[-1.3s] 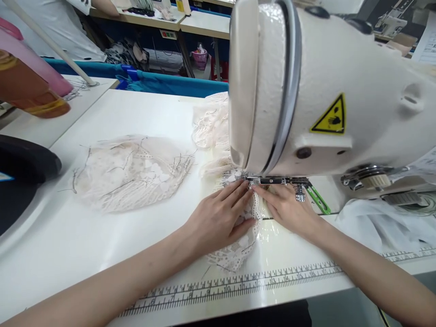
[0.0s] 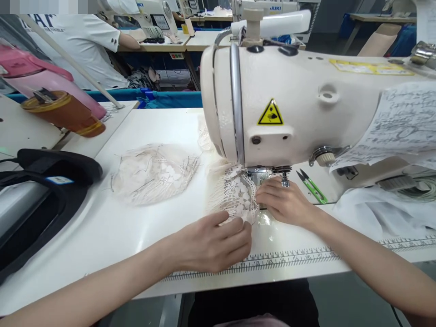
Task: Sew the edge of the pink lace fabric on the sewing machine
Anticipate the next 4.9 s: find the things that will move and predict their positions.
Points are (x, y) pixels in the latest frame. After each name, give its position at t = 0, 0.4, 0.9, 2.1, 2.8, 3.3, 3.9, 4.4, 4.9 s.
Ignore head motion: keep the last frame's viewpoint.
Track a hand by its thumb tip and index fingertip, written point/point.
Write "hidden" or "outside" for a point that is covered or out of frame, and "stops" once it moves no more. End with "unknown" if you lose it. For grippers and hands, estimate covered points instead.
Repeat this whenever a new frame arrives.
pale pink lace piece: (235, 200) (235, 193) (235, 186) (241, 190) (237, 185) (236, 183) (232, 177) stops
left hand: (243, 242)/(246, 236) (225, 215)/(228, 213) (246, 208)/(237, 214) (241, 205)/(247, 206) (241, 208)/(254, 201) (238, 206)/(245, 203) (234, 199)/(238, 198) (236, 198)/(244, 189) (242, 200)/(249, 185)
right hand: (270, 195)/(258, 202) (264, 207)/(253, 198) (253, 206)/(251, 200) (257, 206)/(250, 204) (259, 200)/(255, 200) (254, 202)/(247, 203) (251, 197)/(243, 202) (255, 194)/(248, 197) (258, 189)/(252, 189)

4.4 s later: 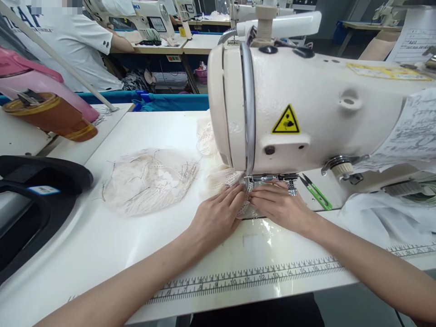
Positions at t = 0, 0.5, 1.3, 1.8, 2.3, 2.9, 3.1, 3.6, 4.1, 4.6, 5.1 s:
pale pink lace piece: (233, 183) (233, 182) (233, 181) (230, 178) (228, 177) (227, 177) (227, 176) (224, 176) (222, 173) stops
left hand: (239, 206)/(247, 196) (245, 208)/(253, 192) (238, 203)/(248, 197) (239, 203)/(244, 196) (241, 207)/(249, 190) (245, 207)/(253, 190) (247, 209)/(255, 192) (236, 206)/(246, 193) (237, 203)/(244, 188) (240, 202)/(245, 187) (244, 201)/(250, 188)
right hand: (259, 201)/(251, 205) (262, 196)/(255, 196) (264, 194)/(253, 196) (257, 200)/(250, 205) (262, 198)/(253, 200) (267, 192)/(258, 189) (268, 192)/(259, 188) (256, 198)/(247, 200) (258, 199)/(247, 203) (262, 195)/(251, 198) (266, 190)/(255, 190)

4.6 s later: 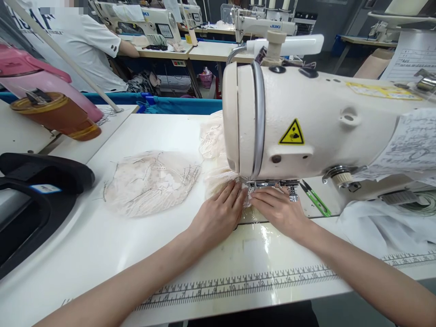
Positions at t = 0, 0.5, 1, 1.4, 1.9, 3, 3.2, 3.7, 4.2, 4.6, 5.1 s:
pale pink lace piece: (152, 183) (152, 183) (152, 183) (152, 183) (152, 183) (157, 183) (139, 186) (249, 231) (247, 242) (249, 237) (249, 236)
left hand: (241, 206)/(246, 191) (246, 205)/(252, 192) (245, 208)/(252, 195) (248, 204)/(248, 192) (247, 204)/(248, 190) (169, 189)/(169, 190) (129, 180)/(143, 190) (261, 246)/(261, 249) (255, 269)/(260, 267) (260, 274)/(260, 268) (245, 194)/(249, 190)
right hand: (263, 200)/(252, 202) (267, 194)/(257, 194) (258, 203)/(255, 198) (253, 208)/(249, 196) (252, 206)/(250, 190) (268, 194)/(261, 190) (268, 194)/(261, 189) (263, 217)/(253, 208) (261, 216)/(257, 212) (264, 202)/(262, 204) (267, 202)/(260, 194)

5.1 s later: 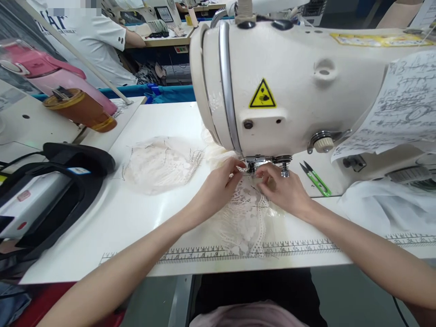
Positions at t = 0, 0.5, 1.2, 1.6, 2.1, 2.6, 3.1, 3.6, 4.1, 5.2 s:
pale pink lace piece: (243, 211) (243, 208) (236, 201) (237, 198) (238, 198) (234, 193) (239, 182) (241, 183) (240, 183) (242, 179)
left hand: (241, 174)/(246, 170) (249, 185)/(251, 176) (249, 187)/(252, 174) (248, 187)/(252, 174) (248, 188)/(254, 173) (224, 227)/(236, 223) (233, 187)/(241, 193) (238, 190)/(252, 178) (235, 191)/(251, 178) (240, 189)/(252, 176)
right hand: (263, 182)/(256, 175) (261, 183)/(256, 185) (259, 183)/(254, 177) (260, 182)/(253, 177) (261, 181)/(255, 179) (272, 188)/(255, 189) (261, 188)/(253, 191) unknown

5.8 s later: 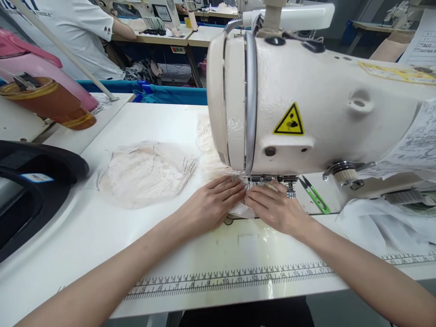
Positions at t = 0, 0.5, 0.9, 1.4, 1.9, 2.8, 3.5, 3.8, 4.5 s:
pale pink lace piece: (236, 192) (233, 187) (230, 184) (230, 182) (230, 180) (232, 181) (232, 190) (233, 187) (230, 189)
left hand: (229, 203)/(248, 194) (230, 201)/(247, 191) (235, 205)/(244, 189) (239, 204)/(245, 188) (240, 202)/(247, 188) (240, 203)/(243, 199) (226, 205)/(234, 207) (237, 206)/(243, 201) (228, 206)/(249, 190)
right hand: (259, 200)/(247, 201) (253, 202)/(245, 205) (256, 201)/(247, 202) (264, 197)/(253, 198) (266, 193)/(255, 194) (261, 196)/(250, 197) (246, 211)/(242, 213) (246, 215)/(241, 220) (243, 215)/(240, 221)

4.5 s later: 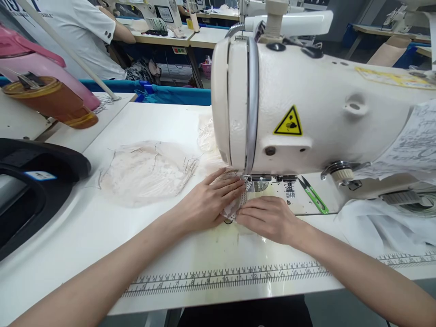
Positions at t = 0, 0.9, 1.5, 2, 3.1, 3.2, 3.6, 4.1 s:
pale pink lace piece: (230, 189) (233, 187) (232, 183) (226, 175) (224, 170) (223, 169) stops
left hand: (228, 205)/(249, 190) (242, 209)/(249, 188) (242, 210)/(251, 190) (241, 203)/(245, 197) (239, 199)/(247, 188) stops
right hand: (243, 214)/(240, 221) (263, 202)/(256, 210) (264, 196)/(258, 197) (256, 202)/(250, 207) (255, 194)/(249, 193) (256, 193)/(250, 192) (256, 190)/(251, 186) (258, 188)/(251, 187)

